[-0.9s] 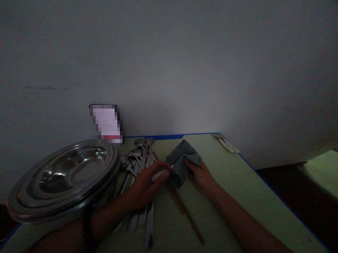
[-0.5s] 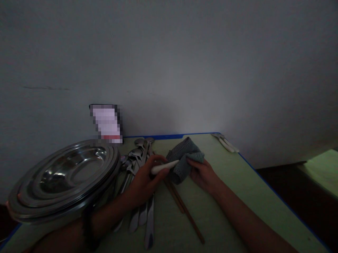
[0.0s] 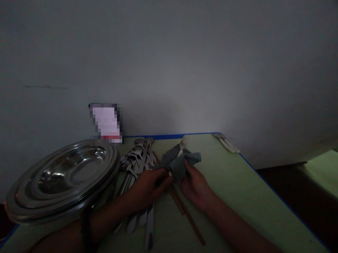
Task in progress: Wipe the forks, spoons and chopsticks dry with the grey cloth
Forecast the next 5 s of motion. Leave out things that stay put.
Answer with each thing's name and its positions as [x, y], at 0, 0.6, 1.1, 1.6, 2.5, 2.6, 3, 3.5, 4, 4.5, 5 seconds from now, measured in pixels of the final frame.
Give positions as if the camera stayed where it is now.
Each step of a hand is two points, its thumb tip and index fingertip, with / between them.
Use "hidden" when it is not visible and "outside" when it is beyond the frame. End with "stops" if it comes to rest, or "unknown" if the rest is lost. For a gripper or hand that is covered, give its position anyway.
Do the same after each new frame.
grey cloth: [180, 162] [179, 163] [178, 163] [177, 165] [178, 167] [177, 167] [178, 169] [184, 164] [183, 164] [185, 164] [187, 169]
white-handled fork: [175, 156] [181, 158] [180, 157] [178, 161] [179, 163] [178, 163] [177, 163] [177, 177] [173, 174] [174, 174] [167, 164]
left hand: [170, 179]/[166, 186] [170, 174]/[165, 179] [169, 175]/[164, 184] [170, 178]/[162, 187] [171, 181]/[162, 190] [170, 181]/[162, 190] [171, 182]/[160, 191] [171, 197]/[167, 195] [172, 185]/[170, 191] [173, 186]/[172, 190] [168, 179]/[173, 181]
right hand: [184, 159]/[179, 158] [180, 174]/[180, 162] [175, 173]/[174, 163] [176, 175]/[176, 164] [177, 170]/[176, 166] [174, 174]/[175, 167] [173, 175]/[173, 166] [182, 161]/[182, 159] [186, 157]/[183, 165] [185, 156]/[184, 166] [195, 153]/[187, 154]

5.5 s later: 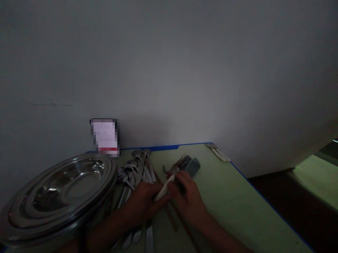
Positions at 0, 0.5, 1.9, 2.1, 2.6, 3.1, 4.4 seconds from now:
white-handled fork: [170, 181] [209, 151] [205, 155] [204, 154] [211, 151] [211, 150] [213, 153]
left hand: [170, 196]/[163, 201] [169, 191]/[165, 200] [169, 192]/[165, 202] [169, 192]/[165, 203] [169, 193]/[165, 203] [169, 193]/[164, 204] [161, 183]/[158, 168]
right hand: [171, 183]/[167, 178] [208, 150]/[205, 155] [207, 156]/[208, 153] [208, 157]/[207, 154] [211, 154]/[212, 153] [212, 152]/[212, 149] [186, 177]/[179, 171]

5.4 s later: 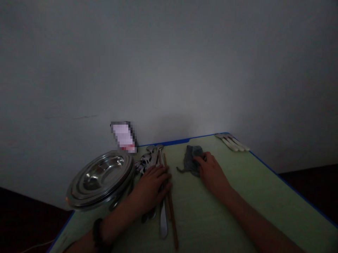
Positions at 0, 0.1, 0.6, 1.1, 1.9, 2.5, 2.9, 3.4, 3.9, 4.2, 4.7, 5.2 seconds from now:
grey cloth: [192, 160] [193, 160] [194, 161] [195, 167] [190, 162] [186, 158] [183, 158] [178, 161] [179, 161] [178, 161] [195, 158] [197, 160]
wooden chopstick: [171, 200] [169, 199] [165, 194] [166, 185] [168, 171] [175, 168] [176, 167] [181, 171] [180, 172] [180, 172] [187, 174] [190, 177]
left hand: [170, 185]/[173, 177] [170, 184]/[172, 176] [168, 179]/[164, 179] unknown
right hand: [202, 165]/[194, 159] [199, 164]/[195, 160] [194, 163]/[202, 155] [205, 159]/[201, 157] [195, 157]/[192, 154] [202, 147]/[190, 152] [190, 155]/[186, 156] [186, 158]/[185, 155] [187, 158]/[185, 156] [185, 158]/[184, 156] [198, 150]/[195, 152] [197, 149]/[196, 153]

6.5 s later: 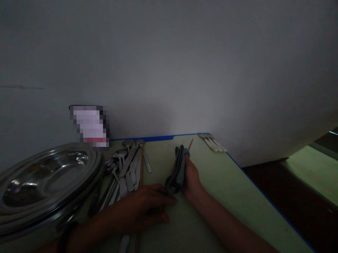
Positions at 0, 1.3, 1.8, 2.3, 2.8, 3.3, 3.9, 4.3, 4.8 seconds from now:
grey cloth: [177, 170] [185, 171] [190, 158] [178, 155] [166, 153] [165, 152] [161, 155] [167, 151] [174, 146]
wooden chopstick: [176, 177] [182, 172] [173, 178] [146, 164] [151, 161] [154, 167] [157, 167] [160, 168] [163, 164]
left hand: [167, 220]/[179, 205] [159, 205]/[172, 208] [157, 207]/[163, 215] [140, 172]/[147, 179] [144, 168]/[148, 165] [151, 178]/[149, 176] [155, 184]/[158, 183] [153, 187]/[159, 189] [153, 192]/[165, 180]
right hand: [184, 153]/[179, 159] [189, 149]/[189, 156] [194, 146]/[193, 149] unknown

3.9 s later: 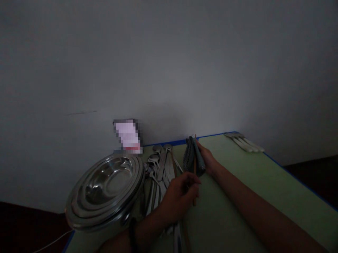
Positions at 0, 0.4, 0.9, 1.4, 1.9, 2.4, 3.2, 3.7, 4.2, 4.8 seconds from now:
grey cloth: [193, 157] [198, 152] [203, 147] [198, 149] [193, 158] [191, 160] [191, 160] [192, 160] [191, 161] [187, 163]
wooden chopstick: [195, 169] [197, 170] [202, 166] [201, 164] [198, 165] [198, 167] [199, 169] [200, 169] [199, 169] [192, 168]
left hand: [196, 185]/[199, 184] [193, 188]/[200, 190] [199, 193]/[207, 182] [201, 185]/[202, 194] [202, 188]/[200, 198] [205, 194]/[204, 203] [204, 199]/[205, 201] [203, 199]/[204, 205] [205, 194]/[204, 205] [202, 202]/[201, 208]
right hand: [194, 141]/[188, 144] [203, 136]/[198, 141] [210, 133]/[205, 138] [203, 133]/[198, 140] [192, 139]/[186, 144] [190, 140]/[183, 146] [191, 140]/[183, 145] [190, 140]/[183, 145] [189, 141]/[182, 145] [184, 142]/[180, 150]

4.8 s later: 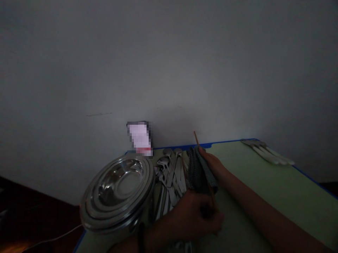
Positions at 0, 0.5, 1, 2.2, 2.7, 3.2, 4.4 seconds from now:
grey cloth: [201, 171] [231, 137] [208, 158] [241, 139] [246, 139] [252, 138] [222, 147]
wooden chopstick: [207, 177] [224, 173] [209, 160] [223, 169] [210, 163] [227, 166] [222, 161]
left hand: [219, 220]/[218, 226] [213, 223]/[210, 231] [215, 199]/[211, 215] [219, 202]/[219, 210] [217, 201]/[218, 204] [220, 201]/[221, 209] [215, 190]/[213, 207]
right hand: [198, 148]/[193, 156] [242, 113]/[229, 119] [219, 128]/[203, 143] [260, 106]/[243, 118] unknown

